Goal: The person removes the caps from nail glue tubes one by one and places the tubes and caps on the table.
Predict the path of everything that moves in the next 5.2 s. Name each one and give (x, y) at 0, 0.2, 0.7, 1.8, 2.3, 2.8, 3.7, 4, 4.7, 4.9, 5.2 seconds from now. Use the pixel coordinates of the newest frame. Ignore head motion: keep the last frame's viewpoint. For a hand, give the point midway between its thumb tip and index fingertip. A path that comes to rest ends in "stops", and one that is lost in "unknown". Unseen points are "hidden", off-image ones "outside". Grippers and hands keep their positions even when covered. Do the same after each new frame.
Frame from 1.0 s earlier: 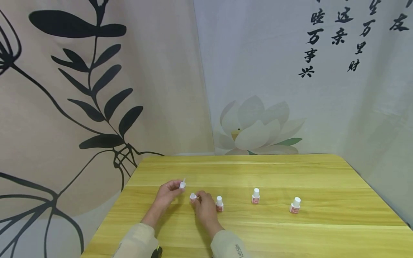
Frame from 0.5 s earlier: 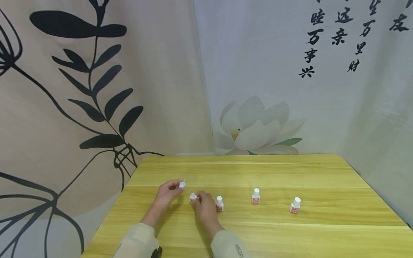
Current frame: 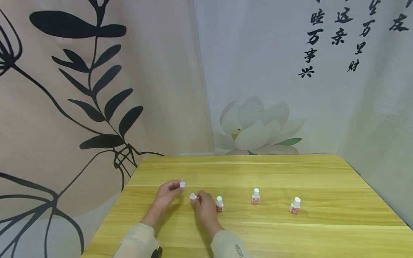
white nail glue cap with brush: (183, 185) (182, 185) (181, 187) (182, 195) stops
left hand: (180, 186) (180, 186) (180, 189) (179, 197) (180, 198) (179, 198) (179, 197) (178, 195) (172, 176) (176, 173) (185, 173)
right hand: (190, 198) (190, 198) (190, 198) (190, 199) (190, 199) (190, 199) (191, 201) (191, 201) (187, 204) (196, 198) (215, 190)

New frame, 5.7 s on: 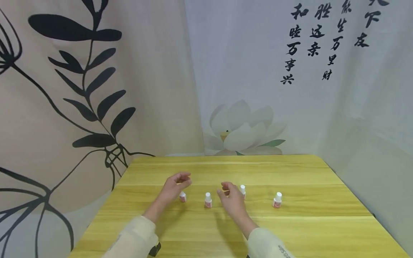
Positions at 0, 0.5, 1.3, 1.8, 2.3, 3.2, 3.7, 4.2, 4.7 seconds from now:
left hand: (187, 177) (196, 183) (203, 190) (203, 192) (205, 193) stops
right hand: (215, 187) (214, 193) (208, 199) (207, 200) stops

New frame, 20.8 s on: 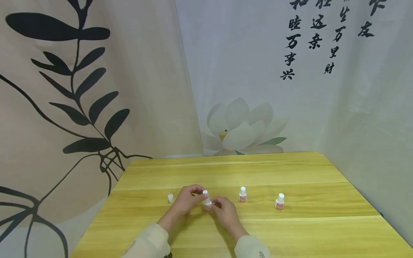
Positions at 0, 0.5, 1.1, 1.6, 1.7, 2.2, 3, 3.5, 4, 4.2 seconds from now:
white nail glue cap with brush: (206, 193) (204, 192) (203, 191) (200, 194) (200, 194) (200, 196) (197, 196) (196, 195) (197, 190) (198, 190)
left hand: (204, 194) (203, 193) (201, 192) (198, 193) (197, 194) (197, 195) (194, 197) (192, 195) (193, 191) (194, 190)

